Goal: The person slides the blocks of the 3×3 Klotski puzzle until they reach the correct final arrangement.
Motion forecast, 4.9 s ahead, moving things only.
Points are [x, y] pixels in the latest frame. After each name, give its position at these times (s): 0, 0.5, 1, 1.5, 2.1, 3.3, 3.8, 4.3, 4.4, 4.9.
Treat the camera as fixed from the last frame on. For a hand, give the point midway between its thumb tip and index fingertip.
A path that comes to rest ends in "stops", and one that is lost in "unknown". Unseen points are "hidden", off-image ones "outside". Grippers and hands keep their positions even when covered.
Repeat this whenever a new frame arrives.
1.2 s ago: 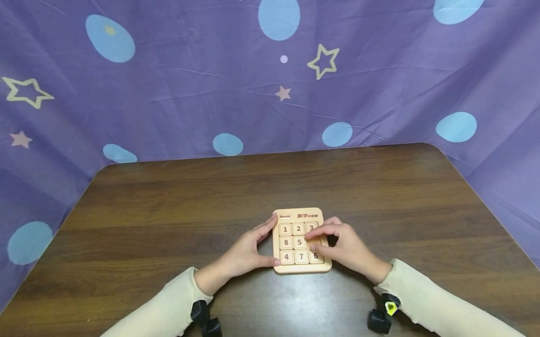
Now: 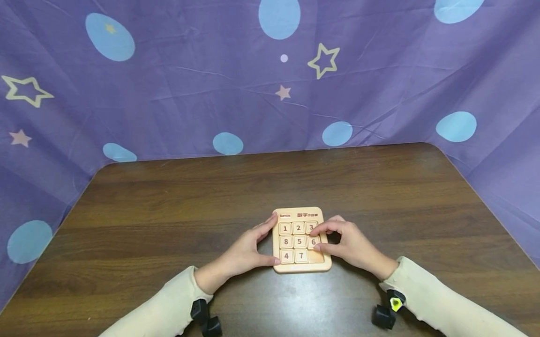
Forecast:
wooden number 7 tile: [301, 256] [301, 256] [301, 256] [301, 255] [302, 255] [316, 255] stops
right hand: [306, 242] [306, 239] [297, 250] [290, 255] [288, 257] [302, 258] [300, 250] [289, 253] stops

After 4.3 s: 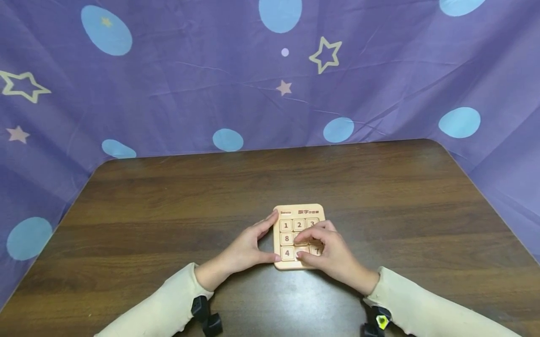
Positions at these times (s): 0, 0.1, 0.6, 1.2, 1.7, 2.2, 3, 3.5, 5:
wooden number 5 tile: hidden hidden hidden [300, 240] [300, 239] [301, 248] [302, 253] stops
right hand: [290, 250] [289, 251] [287, 251] [294, 241] [295, 241] [295, 250] [303, 244] [308, 241] [274, 239]

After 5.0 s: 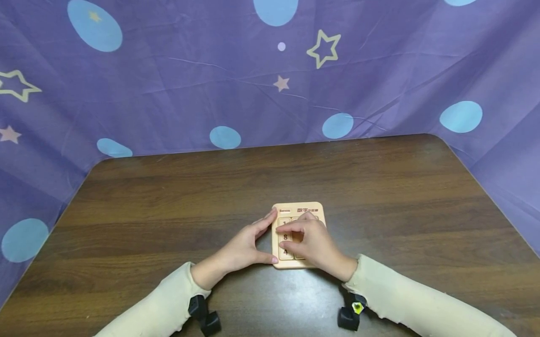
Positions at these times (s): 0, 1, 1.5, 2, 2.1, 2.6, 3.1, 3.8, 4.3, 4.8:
wooden number 8 tile: [285, 237] [286, 237] [290, 237] [298, 237] stops
wooden number 4 tile: [285, 252] [285, 252] [285, 252] [285, 252] [285, 252] [285, 252] [287, 248] [286, 238] stops
right hand: [273, 238] [273, 237] [277, 238] [286, 238] [286, 238] [285, 244] [282, 247] [281, 237] [287, 240] [302, 249]

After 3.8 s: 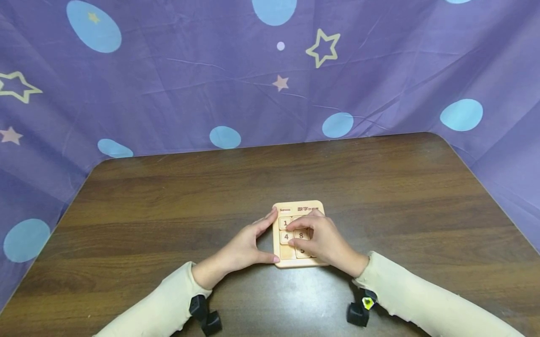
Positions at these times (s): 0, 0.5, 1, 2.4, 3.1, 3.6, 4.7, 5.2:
wooden number 5 tile: [302, 252] [302, 252] [302, 251] [287, 251] stops
wooden number 8 tile: [301, 236] [301, 236] [301, 236] hidden [300, 236] [302, 247] stops
right hand: [281, 236] [288, 239] [303, 249] [291, 248] [298, 237] [299, 248] [315, 233] [315, 233]

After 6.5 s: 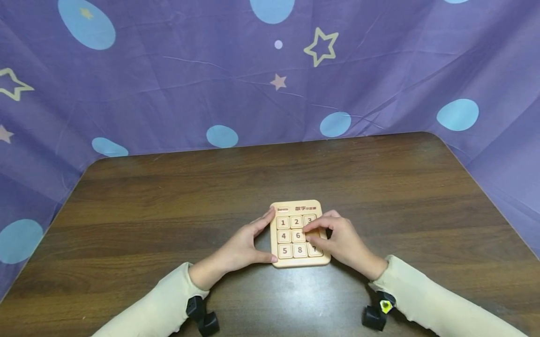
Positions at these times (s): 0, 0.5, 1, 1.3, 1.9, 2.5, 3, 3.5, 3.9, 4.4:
wooden number 7 tile: [314, 250] [314, 249] [312, 237] [312, 235] hidden hidden hidden hidden [312, 234] [312, 234]
wooden number 8 tile: [300, 250] [300, 250] [300, 250] [300, 250] [300, 250] [300, 250] [309, 249] [315, 249] hidden hidden
right hand: [300, 235] [303, 244] [306, 237] [306, 234] [293, 249] [287, 252] [296, 252] [303, 251] [297, 237] [296, 237]

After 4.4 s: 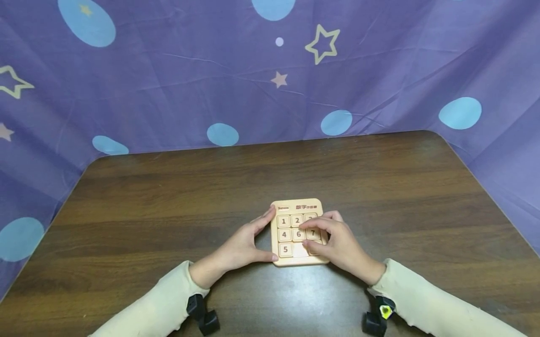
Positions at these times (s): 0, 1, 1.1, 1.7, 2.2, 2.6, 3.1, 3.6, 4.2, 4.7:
wooden number 6 tile: [299, 234] [300, 248] stops
wooden number 4 tile: [284, 235] [284, 235] [284, 235] [284, 235] [284, 234] [285, 234] [289, 234] [298, 234] stops
right hand: [297, 236] [293, 241] [291, 241] [277, 237] [272, 235] [273, 235] [277, 236] [285, 236] [283, 244] [282, 243]

